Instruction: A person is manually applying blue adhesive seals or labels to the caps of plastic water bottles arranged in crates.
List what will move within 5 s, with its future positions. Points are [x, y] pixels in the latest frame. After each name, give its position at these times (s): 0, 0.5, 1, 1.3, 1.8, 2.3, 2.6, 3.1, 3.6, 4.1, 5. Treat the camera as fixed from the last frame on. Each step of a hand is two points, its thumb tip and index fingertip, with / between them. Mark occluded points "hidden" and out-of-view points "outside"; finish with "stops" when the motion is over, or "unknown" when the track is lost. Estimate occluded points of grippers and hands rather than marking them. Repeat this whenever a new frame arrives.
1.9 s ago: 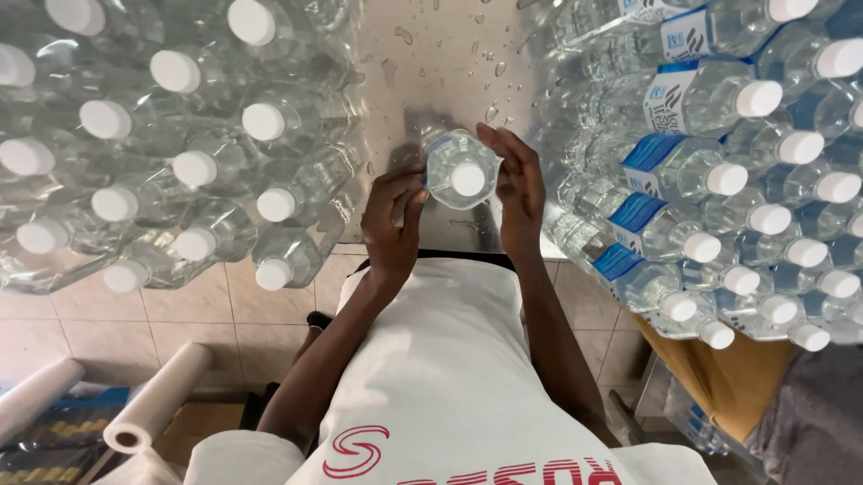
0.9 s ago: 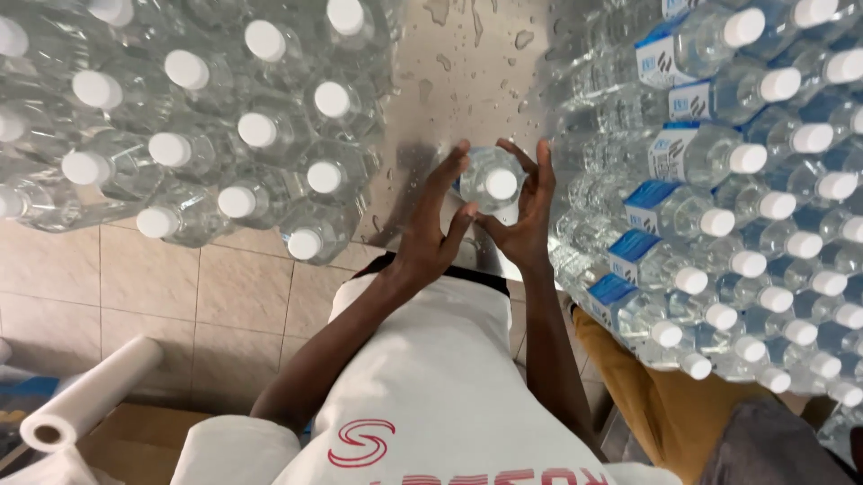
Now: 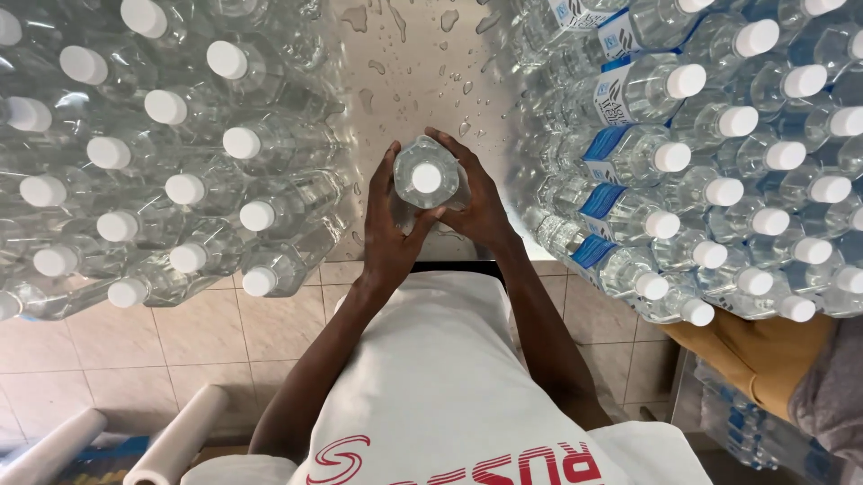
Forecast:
clear water bottle with white cap: [426, 175] [421, 177] [413, 190] [417, 190] [499, 128] [581, 61] [581, 61] [588, 92] stops
blue and white label sleeve: [403, 164] [396, 177] [386, 188] [391, 194] [469, 131] [551, 75] [551, 75] [555, 112] stops
clear water bottle with white cap: hidden hidden hidden hidden hidden hidden hidden hidden hidden outside [392, 169]
left hand: [441, 205]/[390, 149] [391, 198]/[385, 179] [382, 200]/[383, 197] [380, 204]/[385, 186] [480, 157]/[462, 107] [542, 110]/[529, 60] [541, 110]/[526, 60] [469, 234]/[457, 178] [164, 471]/[163, 438] [130, 454]/[131, 418] outside
right hand: [414, 210]/[442, 133] [414, 210]/[453, 127] [409, 208]/[457, 130] [405, 207]/[454, 141] [466, 209]/[545, 163] [478, 236]/[520, 193] [461, 244]/[482, 197] [431, 222]/[424, 185] outside outside [385, 184]/[436, 116]

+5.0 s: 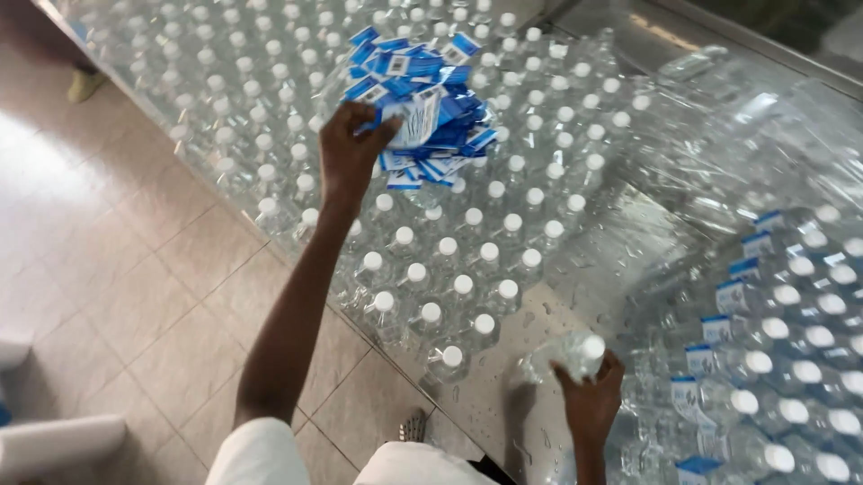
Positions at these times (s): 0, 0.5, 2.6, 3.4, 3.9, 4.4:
clear water bottle with white cap: [569, 357] [568, 398] hidden hidden [581, 395] [581, 395]
blue and white label sleeve: [413, 119] [565, 363] [324, 391] [381, 469] outside [582, 452]
left hand: [398, 122]/[379, 121] [538, 345]/[538, 328] [312, 410]/[317, 359] [348, 448]/[379, 443] [531, 442]/[543, 454] [592, 444]/[575, 433]
right hand: [554, 363]/[604, 352] [551, 416]/[626, 391] unknown

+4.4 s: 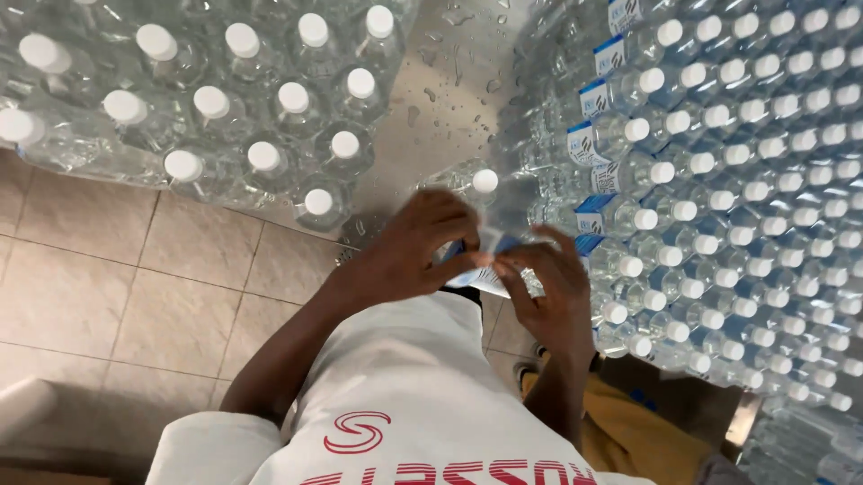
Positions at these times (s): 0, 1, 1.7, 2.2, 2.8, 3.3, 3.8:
clear water bottle with white cap: [465, 186] [465, 186] [482, 190] [479, 190] [481, 188] [476, 191] [472, 191]
blue and white label sleeve: [481, 264] [499, 168] [487, 166] [483, 160] [492, 161] [478, 165] [455, 172]
left hand: [489, 256]/[470, 249] [497, 165]/[482, 164] [468, 167]/[479, 152] [465, 159]/[484, 147] [476, 162]/[493, 139] [458, 169]/[478, 141] [453, 170]/[474, 148]
right hand: [495, 262]/[500, 256] [506, 194]/[509, 193] [483, 200]/[484, 192] [469, 207]/[473, 199] [507, 180]/[523, 160] [500, 197]/[518, 168] [489, 209]/[508, 182]

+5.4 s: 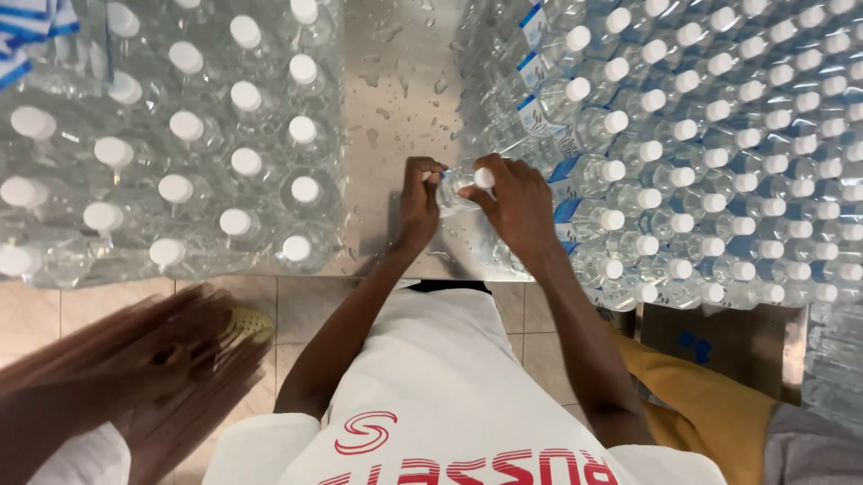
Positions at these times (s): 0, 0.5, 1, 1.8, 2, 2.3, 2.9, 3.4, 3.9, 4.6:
clear water bottle with white cap: [464, 186] [553, 156] stops
blue and white label sleeve: [444, 181] [531, 158] stops
clear water bottle with white cap: hidden hidden hidden [292, 37] [292, 37] [298, 32] [400, 104] [441, 195] hidden hidden
blue and white label sleeve: hidden hidden hidden hidden hidden hidden [227, 122] [403, 191] [429, 221] [440, 233]
left hand: [433, 171]/[440, 169] [521, 141]/[524, 145] [505, 152]/[502, 133] outside outside outside [200, 126]/[193, 126] [359, 186]/[356, 183] [378, 179]/[403, 215] [428, 196]/[424, 249]
right hand: [463, 192]/[479, 168] [552, 159]/[570, 139] [550, 159]/[571, 129] [311, 149]/[300, 101] [322, 101]/[320, 55] [292, 53]/outside [389, 97]/[407, 69] [466, 192]/[470, 151] [398, 221]/[423, 228] [455, 185]/[462, 198]

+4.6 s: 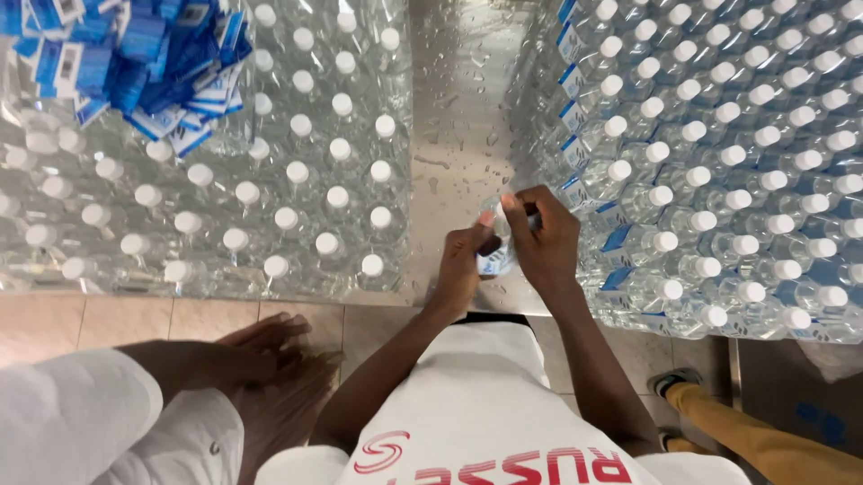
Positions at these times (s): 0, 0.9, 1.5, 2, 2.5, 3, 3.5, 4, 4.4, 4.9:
blue and white label sleeve: [496, 244] [504, 263] [485, 285] [499, 297] [528, 232] [519, 194] [504, 203] [511, 195] [509, 196] [500, 193]
left hand: [484, 213]/[483, 259] [481, 241]/[478, 226] [482, 233]/[490, 257] [487, 250]/[483, 279] [525, 226]/[506, 233] [512, 198]/[502, 215] [509, 208]/[510, 178] [494, 206]/[498, 185] [495, 205]/[499, 187] [496, 209]/[494, 181]
right hand: [507, 201]/[514, 214] [513, 257]/[520, 247] [512, 269]/[521, 270] [515, 307]/[508, 271] [534, 254]/[532, 235] [521, 219]/[524, 212] [513, 230]/[517, 220] [515, 207]/[519, 203] [524, 193]/[521, 186] [530, 197]/[516, 193]

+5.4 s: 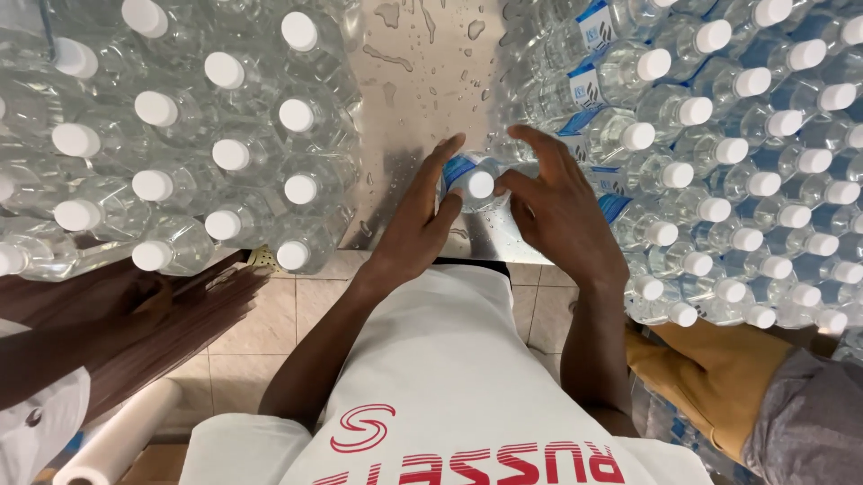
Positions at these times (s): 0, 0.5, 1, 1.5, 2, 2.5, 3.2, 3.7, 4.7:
right hand: [517, 190]/[503, 195] [490, 203]/[493, 198] [502, 187]/[492, 162] [505, 179]/[510, 144] [505, 168]/[500, 144] [498, 158]/[491, 142] [493, 153]/[482, 137] [504, 157]/[494, 135] [504, 155]/[488, 137]

